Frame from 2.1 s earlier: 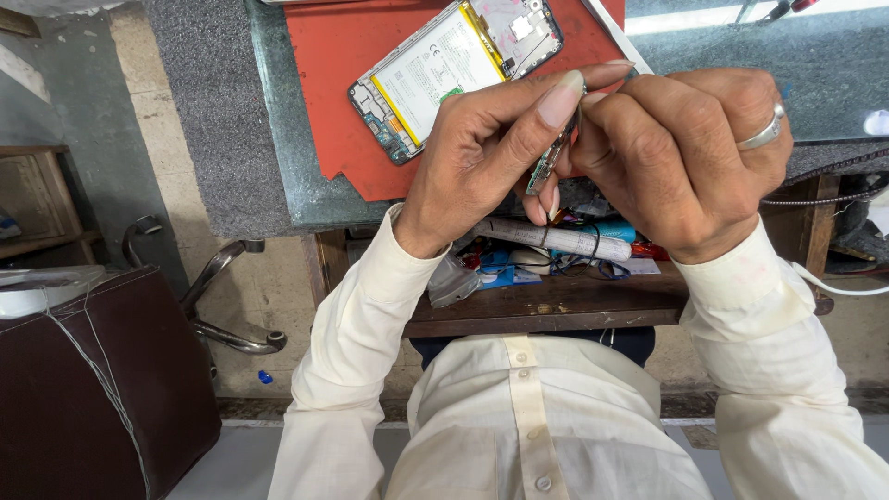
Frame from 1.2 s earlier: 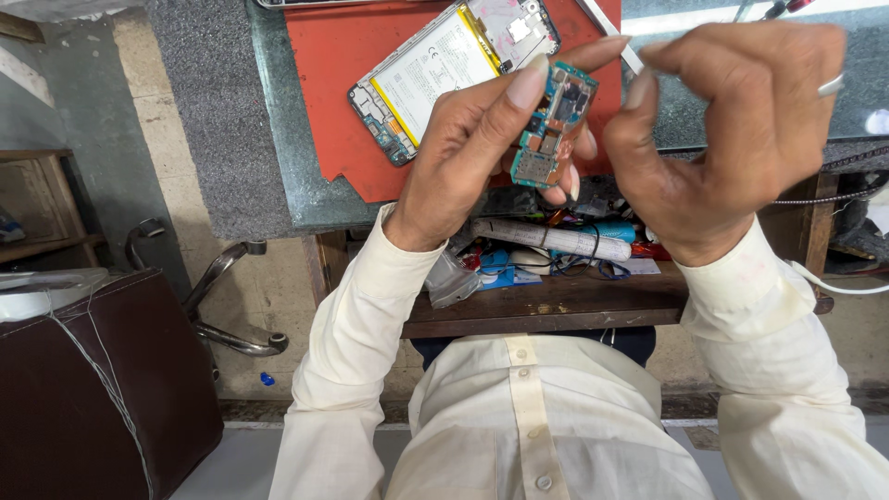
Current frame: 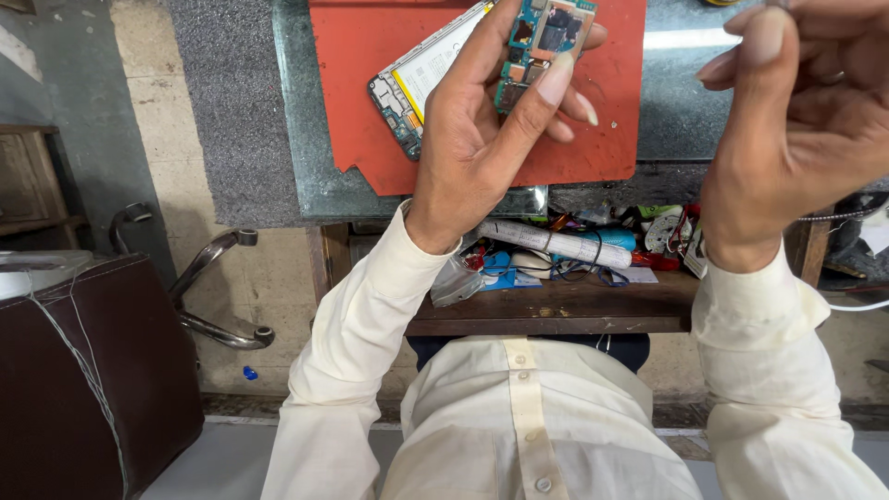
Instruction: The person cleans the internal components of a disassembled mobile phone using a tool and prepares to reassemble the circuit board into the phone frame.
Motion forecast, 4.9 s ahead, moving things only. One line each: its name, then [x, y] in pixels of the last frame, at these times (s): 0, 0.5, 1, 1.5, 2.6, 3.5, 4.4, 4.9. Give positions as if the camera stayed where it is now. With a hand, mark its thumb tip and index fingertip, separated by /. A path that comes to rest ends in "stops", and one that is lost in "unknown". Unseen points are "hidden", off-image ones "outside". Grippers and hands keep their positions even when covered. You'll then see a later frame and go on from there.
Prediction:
teal phone circuit board: [545, 50] [533, 57] [542, 61] [542, 63] [533, 57] [515, 47] [530, 51] [558, 70]
metal tweezers: [635, 61] [635, 86] [623, 91] [619, 91] [640, 77] [677, 49] [699, 69] [855, 76]
left hand: [552, 82]/[549, 4] [545, 75]/[540, 4] [550, 79]/[552, 9] [551, 82]/[556, 17] [547, 78]/[543, 7] [526, 68]/outside [455, 62]/outside [480, 71]/[575, 40]
right hand: [715, 38]/[747, 17] [631, 83]/[643, 71] [610, 82]/[622, 76] [607, 80]/[618, 77] [640, 68]/[644, 61] [689, 78]/[680, 55] [731, 36]/[745, 11] [789, 49]/[780, 8]

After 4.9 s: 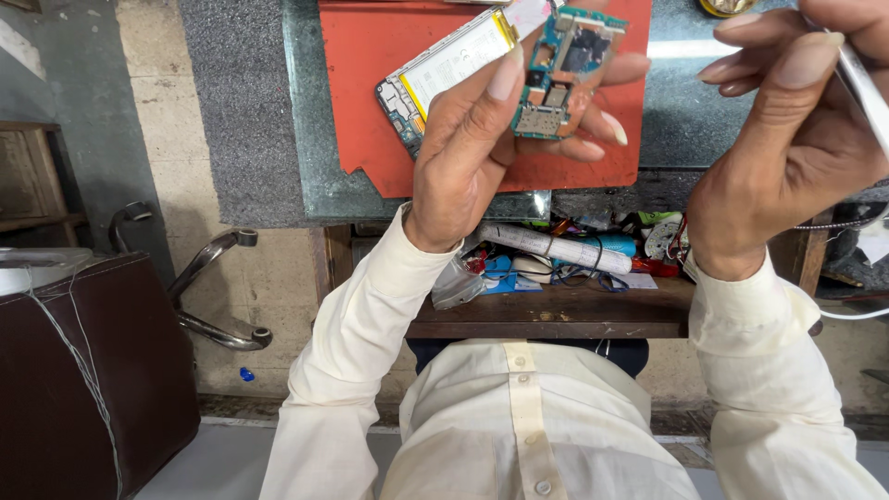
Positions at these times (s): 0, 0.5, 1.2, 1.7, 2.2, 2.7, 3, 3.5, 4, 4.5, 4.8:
teal phone circuit board: [565, 74] [551, 64] [547, 72] [549, 73] stops
metal tweezers: [858, 83] [845, 68] [741, 134] [727, 137] [713, 142] [711, 140] [709, 141] [709, 141] [708, 139] [705, 136] [702, 134]
left hand: [488, 73]/[582, 44] [478, 58]/[575, 61] [484, 83]/[532, 7] [486, 87]/[535, 22] [491, 79]/[540, 39] [493, 78]/[538, 40] [495, 79]/[540, 40] [491, 80]/[537, 37] [491, 80]/[543, 29] [492, 77]/[540, 19] [491, 78]/[544, 20]
right hand: [793, 56]/[784, 16] [834, 103]/[803, 27] [682, 143]/[689, 90] [613, 151]/[668, 103] [586, 165]/[653, 115] [583, 161]/[653, 111] [585, 158]/[654, 107] [585, 163]/[651, 109] [587, 161]/[656, 108] [581, 158]/[653, 104] [580, 158]/[652, 101]

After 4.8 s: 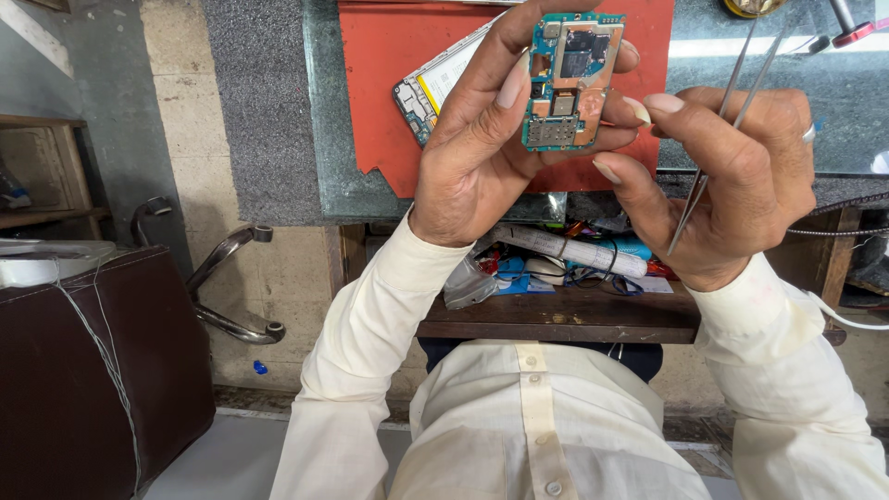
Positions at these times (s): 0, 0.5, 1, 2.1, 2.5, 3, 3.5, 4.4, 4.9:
teal phone circuit board: [572, 82] [574, 82] [575, 85] [602, 107] [649, 72] [745, 25] outside outside outside
metal tweezers: [721, 140] [720, 144] [724, 148] [682, 173] [716, 155] [802, 119] [799, 51] [812, 15] [815, 8]
phone frame with battery: [447, 75] [447, 75] [447, 75] [447, 75] [447, 75] [447, 75] [447, 75] [516, 33] [515, 34]
left hand: [509, 82]/[562, 25] [513, 83]/[561, 34] [515, 85]/[559, 32] [552, 119]/[597, 58] [567, 95]/[584, 37] [482, 42]/[467, 3] [537, 45]/outside [512, 107]/[447, 21] [511, 111]/[442, 23]
right hand: [595, 163]/[670, 106] [594, 166]/[673, 110] [594, 165]/[673, 115] [584, 175]/[618, 153] [661, 131]/[694, 100] [774, 65]/[789, 52] [762, 41]/[778, 20] outside outside

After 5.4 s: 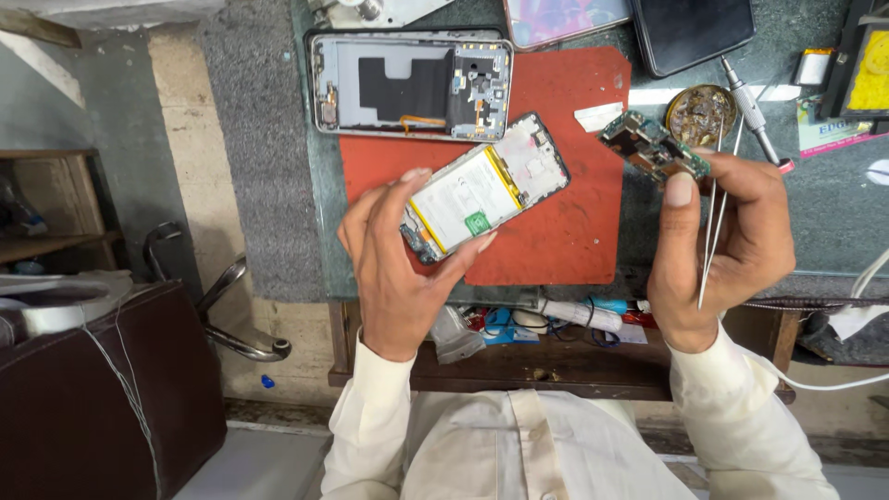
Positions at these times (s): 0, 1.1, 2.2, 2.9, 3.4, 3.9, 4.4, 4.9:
teal phone circuit board: [654, 149] [653, 166] [628, 176] stops
metal tweezers: [718, 211] [716, 242] [665, 266] [598, 222] stops
phone frame with battery: [479, 190] [490, 218] [485, 215] [485, 219] [478, 222] [482, 221] [483, 218] [487, 215]
left hand: [483, 241]/[415, 180] [437, 212]/[438, 173] [487, 260]/[466, 245] [486, 273]/[433, 216] [489, 272]/[419, 210] [491, 272]/[419, 208] [490, 268]/[421, 205] [490, 265]/[426, 201]
right hand: [684, 175]/[704, 169] [682, 195]/[697, 182] [657, 221]/[652, 206] [498, 273]/[472, 256] [497, 253]/[479, 255] [506, 266]/[480, 257] [510, 252]/[490, 257] [510, 252]/[492, 259]

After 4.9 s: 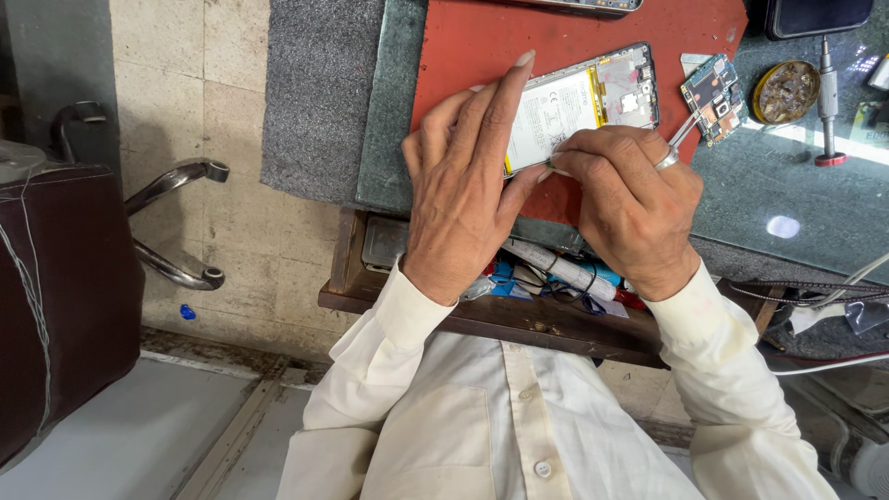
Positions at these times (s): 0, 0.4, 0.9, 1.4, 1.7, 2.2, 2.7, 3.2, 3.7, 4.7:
phone frame with battery: [565, 108] [567, 107] [564, 108] [568, 108] [570, 111] [640, 161] [658, 179] [663, 190] [659, 195] [656, 196]
left hand: [548, 172]/[519, 66] [546, 174]/[521, 68] [546, 174]/[522, 69] [579, 178]/[541, 53] [566, 164]/[543, 32] [615, 215]/[658, 166] [640, 237]/[696, 207] [630, 238]/[662, 199] [628, 235]/[650, 197] [625, 235]/[645, 203]
right hand: [578, 156]/[563, 158] [576, 155]/[565, 158] [583, 156]/[564, 152] [688, 131]/[693, 124] [666, 139]/[677, 134] [708, 160]/[759, 83] [689, 161]/[747, 97] [693, 176]/[764, 122] [685, 180]/[757, 139] [687, 182]/[759, 138]

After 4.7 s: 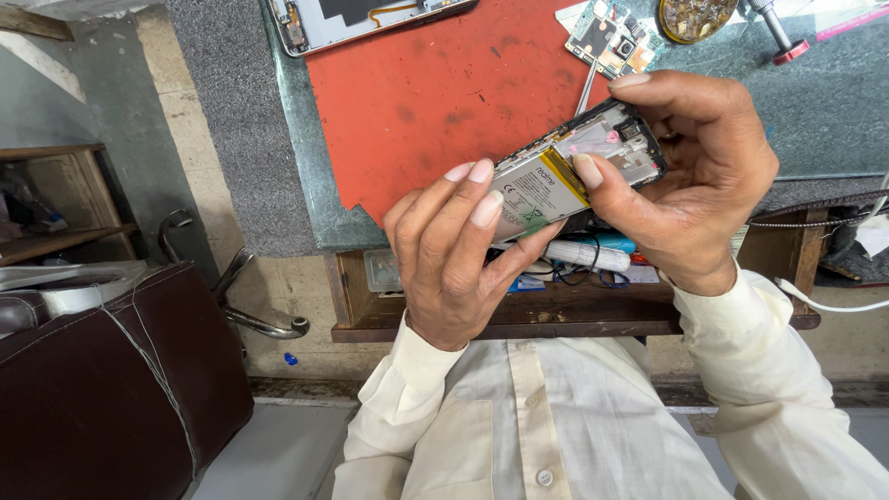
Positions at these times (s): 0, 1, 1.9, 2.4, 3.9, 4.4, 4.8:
metal tweezers: [586, 90] [586, 90] [586, 90] [586, 90] [586, 90] [518, 179] [645, 117]
phone frame with battery: [558, 179] [553, 170] [442, 144] [451, 141] [447, 147] stops
left hand: [549, 224]/[491, 208] [551, 218]/[496, 184] [476, 180]/[368, 134] [489, 182]/[408, 130] outside [474, 233]/[417, 171] [457, 211]/[368, 133]
right hand: [585, 157]/[641, 90] [583, 145]/[627, 68] [587, 118]/[588, 102] [571, 124]/[569, 120] [601, 93]/[604, 83] [589, 165]/[547, 149] [609, 119]/[619, 100]

